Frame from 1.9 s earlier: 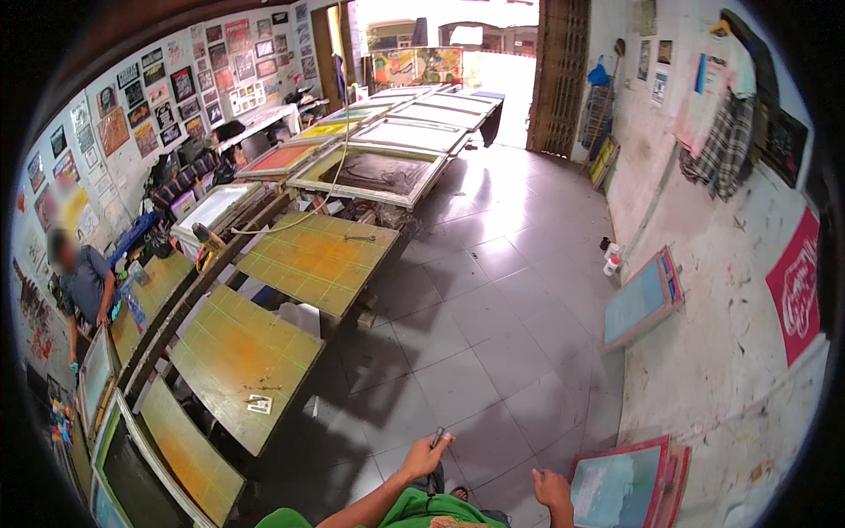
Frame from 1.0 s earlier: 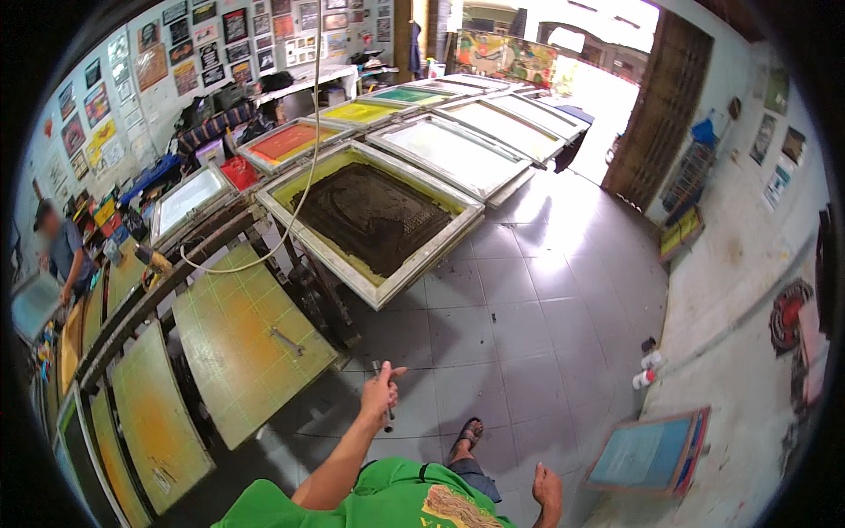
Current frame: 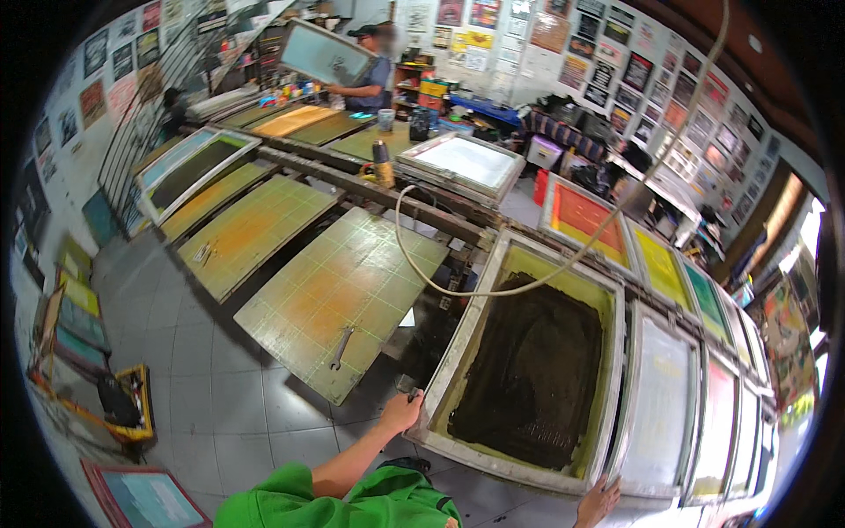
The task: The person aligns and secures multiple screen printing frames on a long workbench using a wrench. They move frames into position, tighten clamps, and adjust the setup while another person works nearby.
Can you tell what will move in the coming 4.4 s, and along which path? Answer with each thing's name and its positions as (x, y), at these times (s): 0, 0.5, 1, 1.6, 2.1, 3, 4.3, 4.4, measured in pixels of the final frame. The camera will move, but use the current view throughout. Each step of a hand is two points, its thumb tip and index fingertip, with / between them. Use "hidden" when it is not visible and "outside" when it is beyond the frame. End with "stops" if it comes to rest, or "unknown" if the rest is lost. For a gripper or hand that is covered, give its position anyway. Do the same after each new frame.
screen printing frame with yellow mesh and black ink: (528, 363) (529, 370) (527, 422) (570, 439) (327, 391) (281, 460) (273, 284) (286, 286)
Y-shaped metal socket wrench: (411, 399) (434, 377) (408, 471) outside outside (168, 463) (166, 280) (179, 273)
left hand: (420, 390)/(413, 409) (442, 367)/(429, 390) (426, 463)/(414, 472) outside outside (192, 480)/(181, 465) (171, 271)/(172, 289) (188, 264)/(186, 281)
right hand: (598, 481)/(617, 478) (601, 451)/(607, 452) (606, 475)/(605, 475) (606, 483)/(615, 475) outside (122, 416)/(128, 426) (289, 380)/(307, 386) (297, 374)/(316, 384)

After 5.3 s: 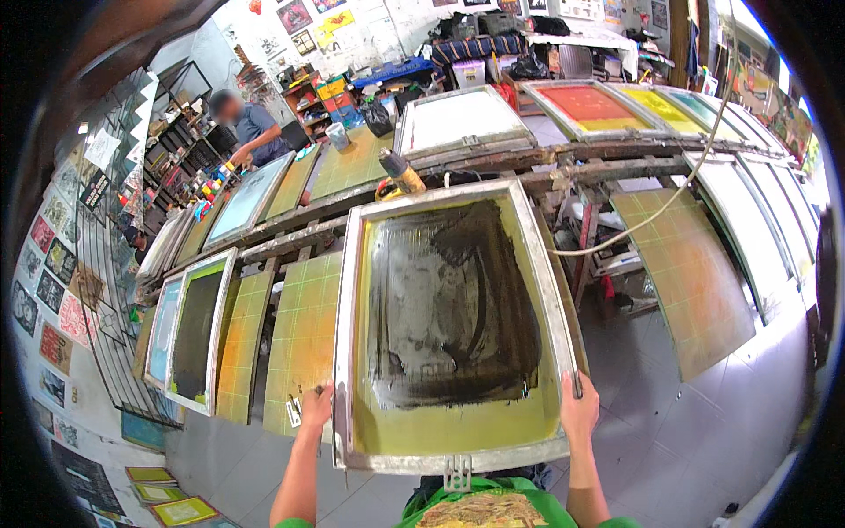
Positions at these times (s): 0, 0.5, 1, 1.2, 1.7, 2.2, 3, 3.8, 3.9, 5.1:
screen printing frame with yellow mesh and black ink: (450, 321) (446, 321) (439, 325) stops
Y-shaped metal socket wrench: (318, 395) (308, 380) (298, 402) (322, 424) (430, 458) (456, 468) (462, 447) (474, 426) (470, 428) (458, 447)
left hand: (328, 381)/(329, 399) (317, 364)/(315, 377) (302, 368)/(307, 373) (315, 375)/(333, 378) (400, 419)/(419, 414) (381, 422)/(367, 405) (392, 426)/(387, 413) (342, 424)/(332, 414) (340, 425)/(324, 414) (384, 415)/(366, 394)
right hand: (567, 376)/(578, 372) (547, 372)/(557, 367) (539, 387)/(553, 370) (498, 430)/(510, 397) (428, 472)/(422, 438) (450, 469)/(456, 461) (459, 457)/(465, 452) (459, 442)/(476, 433) (457, 444)/(475, 435) (451, 456)/(468, 453)

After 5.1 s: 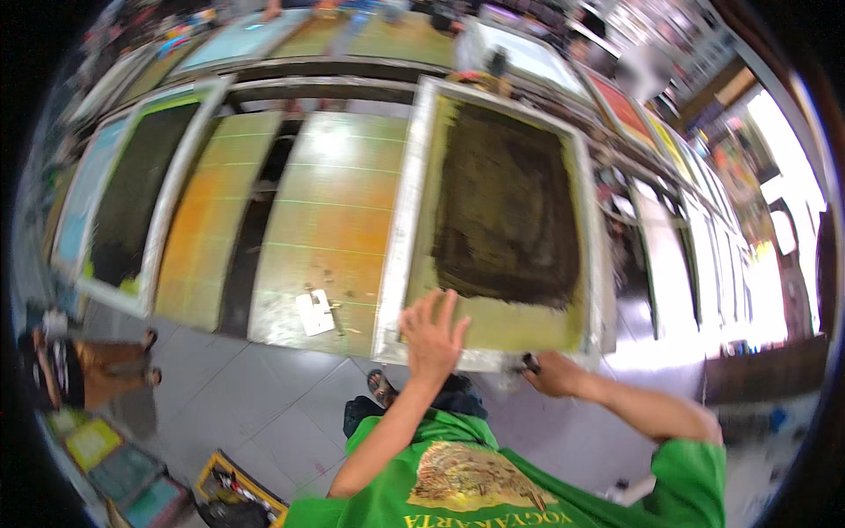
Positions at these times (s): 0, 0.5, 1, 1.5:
Y-shaped metal socket wrench: (529, 364) (545, 377) (531, 366) (527, 389)
left hand: (468, 322)/(451, 293) (470, 325)/(462, 301) (469, 324)/(463, 307) (467, 325)/(462, 311)
right hand: (526, 374)/(534, 371) (538, 375)/(543, 371) (521, 374)/(530, 379) (510, 386)/(520, 384)

